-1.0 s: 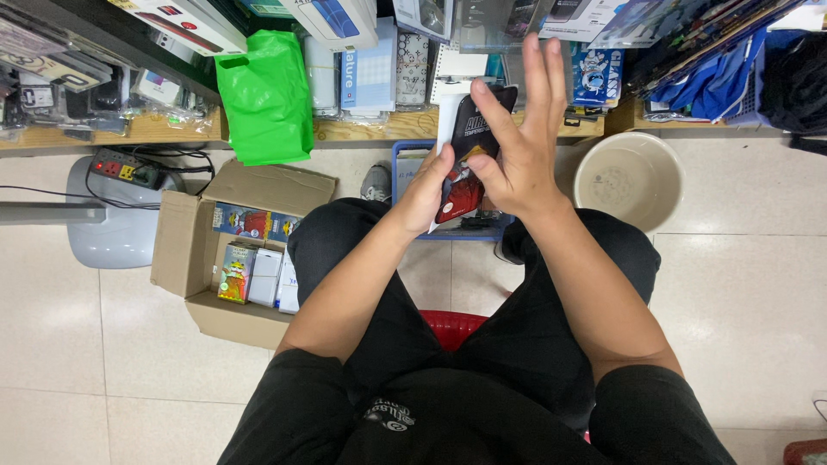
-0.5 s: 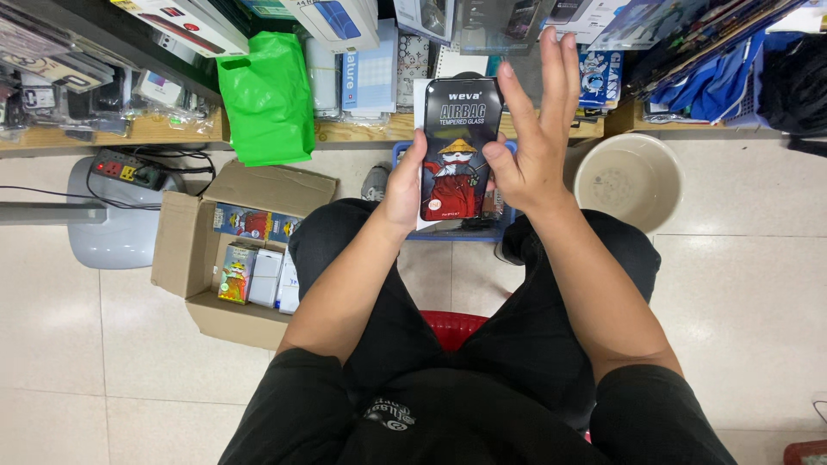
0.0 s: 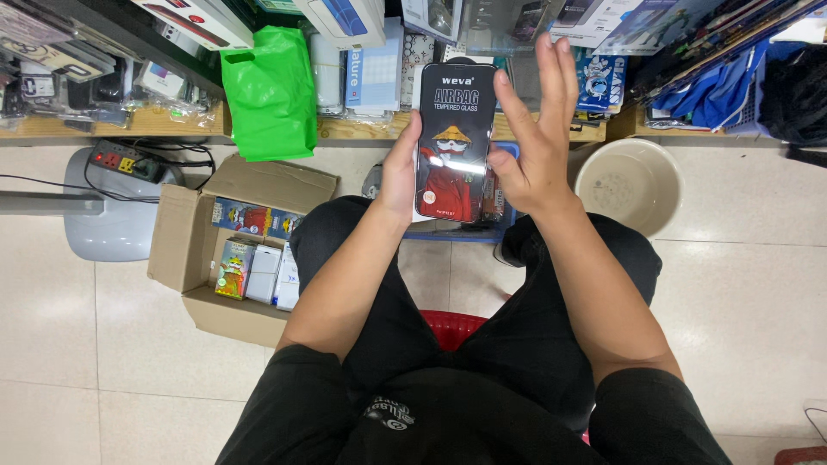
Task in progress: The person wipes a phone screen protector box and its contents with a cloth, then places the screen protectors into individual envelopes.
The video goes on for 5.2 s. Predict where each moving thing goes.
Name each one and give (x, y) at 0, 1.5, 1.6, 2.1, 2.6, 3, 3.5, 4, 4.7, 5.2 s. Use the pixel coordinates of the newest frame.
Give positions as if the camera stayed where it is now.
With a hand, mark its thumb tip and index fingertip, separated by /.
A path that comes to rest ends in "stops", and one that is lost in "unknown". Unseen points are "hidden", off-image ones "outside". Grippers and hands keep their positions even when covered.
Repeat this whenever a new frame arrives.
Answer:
tempered glass screen protector with printed backing: (454, 142) (387, 105) (391, 104) (401, 110) (446, 124) (482, 136) (510, 139) (503, 137) (553, 139) (549, 137)
white envelope with blue handwriting: (437, 147) (388, 124) (389, 123) (392, 131) (430, 137) (463, 151) (483, 146) (486, 141) (426, 118) (435, 122)
left hand: (418, 114)/(460, 110) (344, 91)/(401, 59) (347, 89)/(403, 61) (359, 94)/(417, 78) (421, 118)/(432, 76) (484, 186)/(468, 79) (503, 197)/(498, 104) (500, 194)/(500, 111) (429, 115)/(425, 82) (437, 117)/(434, 85)
right hand: (499, 159)/(497, 77) (443, 216)/(429, 144) (441, 216)/(425, 147) (429, 224)/(409, 167) (468, 208)/(435, 154) (507, 190)/(465, 134) (498, 152)/(503, 94) (502, 145)/(513, 63) (616, 94)/(571, 39) (608, 97)/(568, 45)

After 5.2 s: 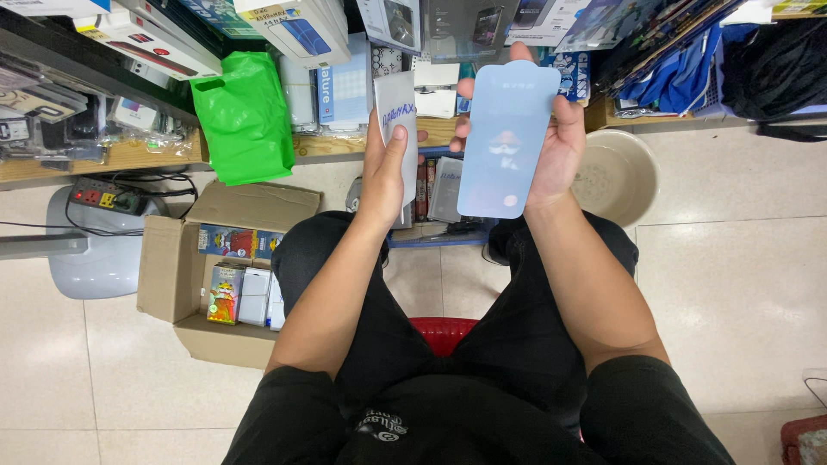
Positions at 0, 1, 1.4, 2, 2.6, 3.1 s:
white envelope with blue handwriting: (399, 133) (402, 135) (403, 136) (406, 137) (410, 139) (425, 141)
left hand: (398, 128)/(395, 97) (402, 130)/(396, 97) (403, 131)/(398, 96) (406, 130)/(402, 97) (411, 133)/(406, 99) (428, 141)/(423, 104)
right hand: (558, 96)/(516, 50) (556, 98)/(515, 48) (554, 98)/(513, 48) (552, 99)/(507, 52) (551, 95)/(507, 50) (538, 88)/(499, 49)

